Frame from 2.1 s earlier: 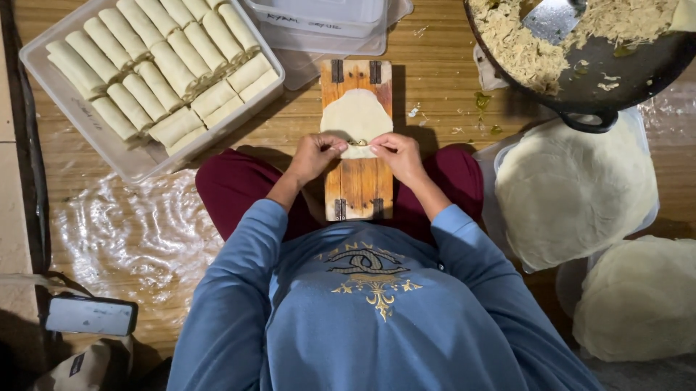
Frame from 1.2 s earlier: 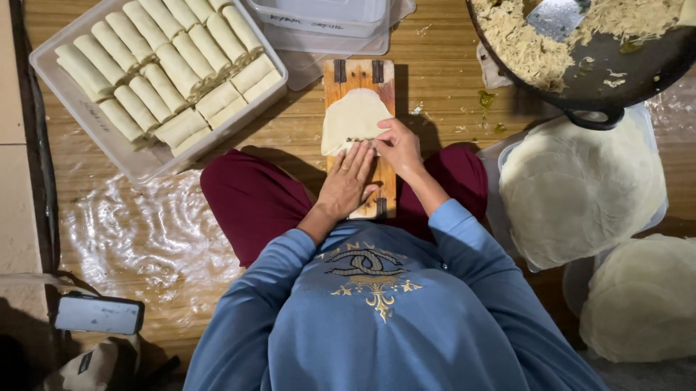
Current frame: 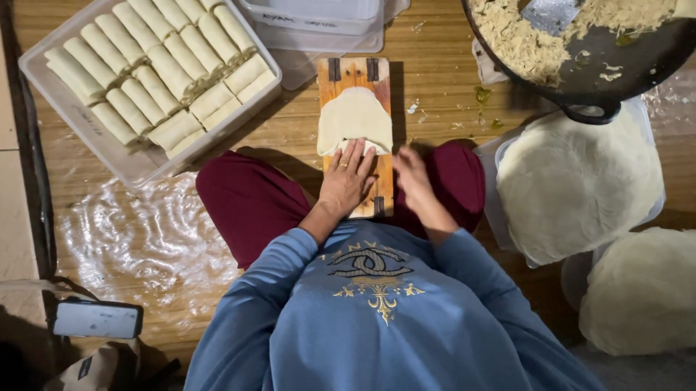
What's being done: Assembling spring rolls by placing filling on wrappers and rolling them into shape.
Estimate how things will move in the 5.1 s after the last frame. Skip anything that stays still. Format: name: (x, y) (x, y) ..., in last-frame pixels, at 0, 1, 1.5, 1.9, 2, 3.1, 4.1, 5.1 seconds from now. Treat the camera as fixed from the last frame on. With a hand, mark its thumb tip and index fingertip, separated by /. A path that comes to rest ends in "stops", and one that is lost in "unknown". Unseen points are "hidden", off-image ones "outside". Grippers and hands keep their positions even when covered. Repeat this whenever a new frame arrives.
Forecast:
filled spring roll wrapper: (355, 121) (344, 123) (344, 124) (347, 125) (347, 125) (345, 123) (342, 113) (350, 122)
left hand: (375, 180)/(371, 148) (358, 174)/(364, 143) (367, 171)/(363, 144) (369, 174)/(361, 145) (367, 173)/(361, 144) (343, 157)/(336, 152) (341, 148)/(342, 145) (347, 156)/(343, 150)
right hand: (393, 159)/(399, 148) (361, 197)/(384, 174) (366, 199)/(387, 174) (379, 174)/(381, 159) (373, 171)/(372, 160) (338, 127)/(338, 118) (339, 121)/(341, 118) (367, 157)/(368, 149)

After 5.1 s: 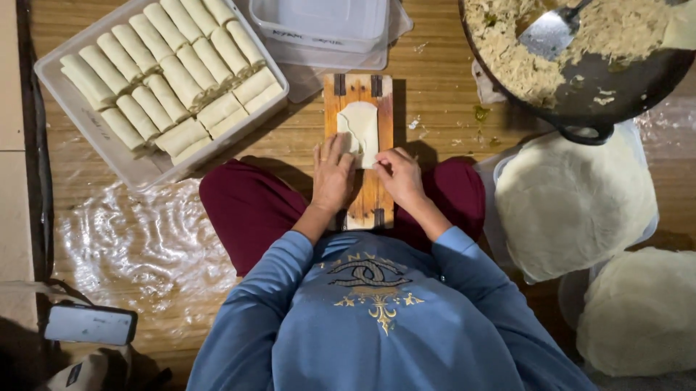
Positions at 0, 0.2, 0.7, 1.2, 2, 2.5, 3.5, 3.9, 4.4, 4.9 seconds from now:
filled spring roll wrapper: (359, 133) (359, 131) (363, 133) (364, 133) (364, 132) (368, 128) (372, 113) (367, 110) (363, 165) (360, 168)
left hand: (354, 165)/(351, 159) (355, 165)/(355, 159) (358, 164)/(358, 149) (359, 164)/(362, 157) (358, 166)/(363, 146) (353, 132)/(352, 125) (360, 113)/(358, 100) (362, 122)/(358, 105) (349, 155)/(340, 131) (354, 175)/(357, 145)
right hand: (374, 167)/(375, 159) (371, 170)/(371, 161) (374, 174)/(375, 159) (373, 170)/(374, 161) (376, 158)/(377, 148) (381, 138)/(383, 133) (380, 108)/(379, 105) (378, 122)/(380, 108) (369, 166)/(381, 152) (359, 181)/(359, 157)

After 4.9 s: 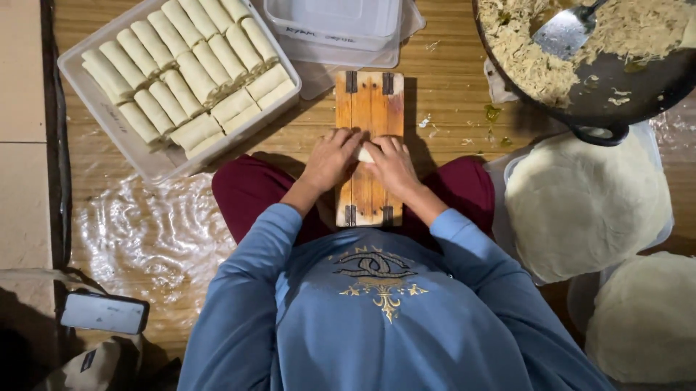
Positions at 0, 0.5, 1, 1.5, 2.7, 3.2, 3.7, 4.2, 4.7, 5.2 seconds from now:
filled spring roll wrapper: (364, 154) (359, 165) (364, 168) (350, 144) (161, 106) (172, 89) (171, 82) (293, 150) (308, 161) (298, 144)
left hand: (358, 161)/(362, 131) (339, 157)/(337, 147) (351, 178)/(356, 160) (338, 145)/(339, 138) (152, 97)/(154, 102) (160, 78)/(160, 83) (159, 77)/(160, 85) (287, 175)/(287, 122) (294, 177)/(301, 145) (285, 149)/(285, 138)
right hand: (364, 169)/(364, 144) (379, 166)/(384, 150) (368, 179)/(370, 162) (343, 166)/(358, 126) (341, 189)/(348, 157) (351, 192)/(355, 162) (326, 181)/(333, 151) (293, 171)/(292, 138) (314, 179)/(318, 149) (301, 169)/(307, 128)

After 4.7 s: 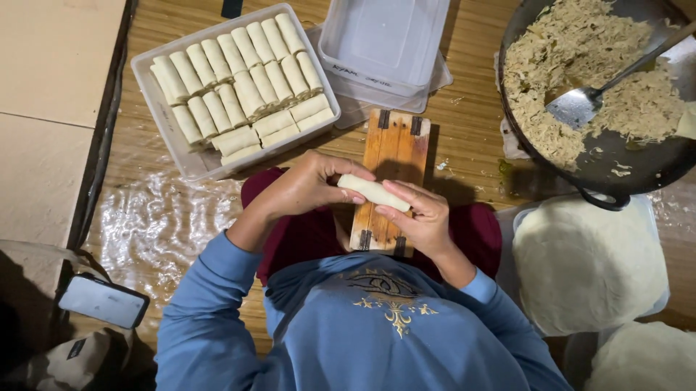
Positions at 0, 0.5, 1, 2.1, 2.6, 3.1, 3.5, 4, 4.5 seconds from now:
filled spring roll wrapper: (374, 192) (357, 173) (261, 144) hidden hidden hidden hidden hidden hidden
left hand: (363, 205)/(372, 177) (342, 176)/(341, 165) (252, 135)/(249, 136) (231, 107)/(223, 109) (496, 261)/(500, 254) (610, 301)/(616, 262) (597, 302)/(604, 281) (606, 291)/(597, 283) (595, 315)/(595, 305)
right hand: (373, 208)/(383, 183) (358, 197)/(371, 162) (360, 209)/(369, 179) (405, 240)/(408, 222) (631, 296)/(634, 292) (632, 286)/(624, 281) (629, 280)/(629, 270) (620, 285)/(620, 281) (638, 335)/(635, 330)

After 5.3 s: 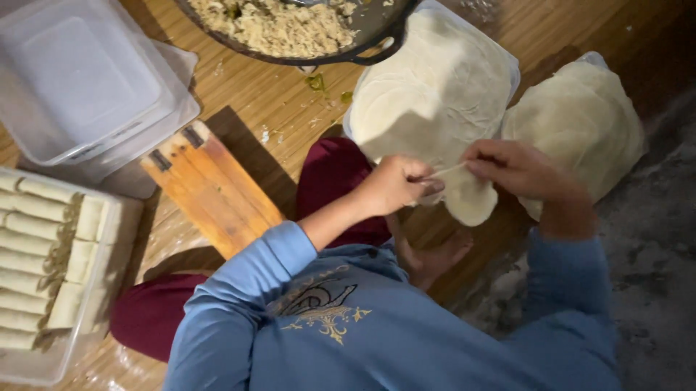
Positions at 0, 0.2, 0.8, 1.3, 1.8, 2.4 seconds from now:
thin empty spring roll wrapper: (462, 192) (352, 230) (75, 297) outside outside outside
left hand: (434, 188)/(429, 191) (384, 186)/(384, 182) (147, 219)/(158, 213) (185, 248)/(178, 223) (139, 242)/(130, 226) (115, 245)/(111, 236)
right hand: (473, 170)/(466, 170) (409, 160)/(406, 163) (238, 165)/(220, 192) (129, 190)/(167, 212) (160, 229)/(148, 214) (173, 199)/(163, 195)

